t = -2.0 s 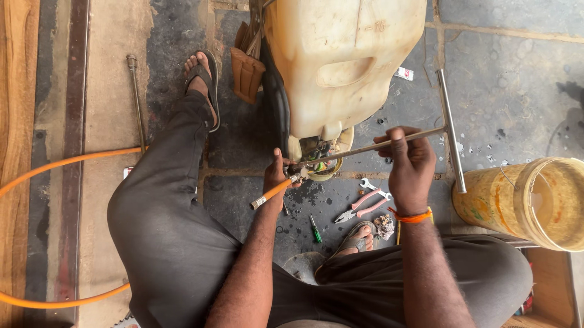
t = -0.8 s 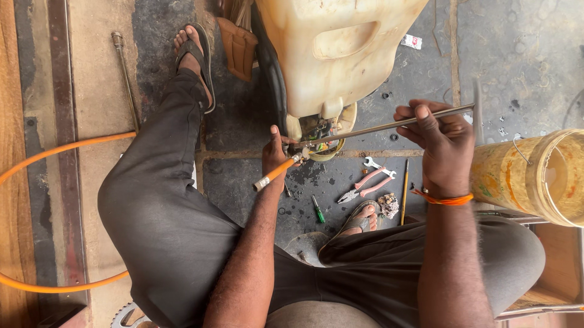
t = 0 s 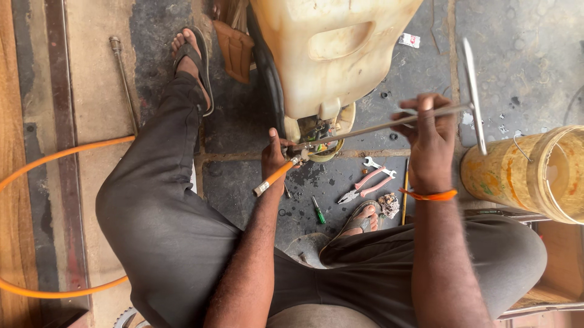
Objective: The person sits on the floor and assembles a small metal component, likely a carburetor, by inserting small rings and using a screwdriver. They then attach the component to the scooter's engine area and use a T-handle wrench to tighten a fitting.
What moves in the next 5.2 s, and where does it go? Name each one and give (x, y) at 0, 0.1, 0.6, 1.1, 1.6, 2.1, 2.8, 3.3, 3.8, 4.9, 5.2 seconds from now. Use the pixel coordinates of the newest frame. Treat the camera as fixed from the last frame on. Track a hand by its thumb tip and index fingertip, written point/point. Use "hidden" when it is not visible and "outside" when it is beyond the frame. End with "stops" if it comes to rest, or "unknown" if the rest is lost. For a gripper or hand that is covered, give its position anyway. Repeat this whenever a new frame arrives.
metal T-handle wrench: (401, 121) (398, 116) (400, 124) (394, 123) (395, 120) (402, 124) (421, 121) (407, 129) (396, 124) stops
left hand: (272, 130)/(294, 147) (272, 130)/(294, 147) (273, 130)/(295, 148) (272, 129)/(293, 146) (272, 129)/(293, 147) (272, 131)/(292, 147) (271, 131)/(294, 148) (269, 129)/(294, 147) (269, 127)/(293, 145) (265, 132)/(293, 144) (267, 133)/(289, 135)
right hand: (425, 102)/(423, 97) (421, 110)/(420, 93) (420, 99)/(421, 101) (417, 102)/(418, 103) (417, 105)/(414, 99) (425, 106)/(422, 104) (451, 99)/(440, 99) (434, 106)/(424, 109) (430, 108)/(417, 90) (420, 102)/(419, 96) (491, 99)/(438, 72)

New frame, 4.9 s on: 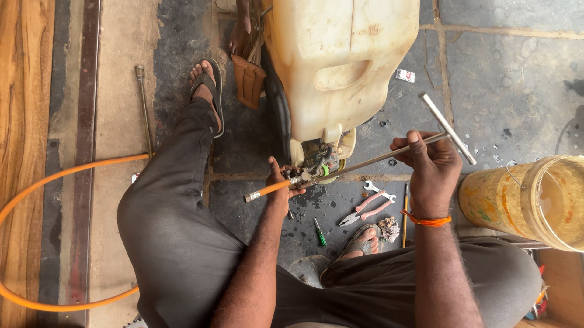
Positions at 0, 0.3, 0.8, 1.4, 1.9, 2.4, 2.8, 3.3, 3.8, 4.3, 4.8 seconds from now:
metal T-handle wrench: (391, 155) (392, 157) (397, 164) (398, 164) (404, 179) (405, 186) (399, 191) (405, 180) (408, 189) (398, 211) (403, 202)
left hand: (271, 157)/(297, 170) (273, 158)/(293, 161) (282, 160)/(297, 166) (289, 154)/(296, 170) (295, 159)/(300, 174) (296, 158)/(302, 172) (291, 158)/(299, 170) (294, 162)/(300, 172) stops
right hand: (414, 135)/(413, 129) (476, 134)/(429, 109) (472, 136)/(449, 114) (447, 132)/(443, 130) (468, 141)/(415, 133) (452, 167)/(443, 171) (469, 156)/(438, 156) (461, 168)/(451, 158) (462, 177)/(468, 156) (427, 236)/(456, 206) (467, 177)/(459, 196)

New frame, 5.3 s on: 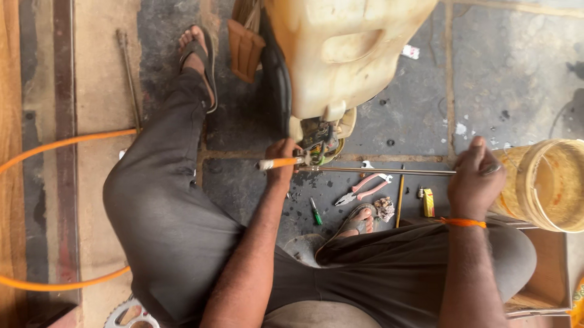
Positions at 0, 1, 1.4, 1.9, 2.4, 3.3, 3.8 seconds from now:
metal T-handle wrench: (406, 171) (408, 134) (411, 141) (411, 158) (407, 164) (423, 160) (464, 147)
metal pump fitting with short orange hose: (294, 161) (288, 166) (287, 165) (298, 167) (309, 171) (301, 167) (300, 160)
right hand: (486, 141)/(462, 164) (522, 118)/(460, 124) (510, 116)/(532, 78) (466, 129)/(457, 154) (430, 151)/(478, 152) (495, 133)/(483, 167) outside/(553, 128)

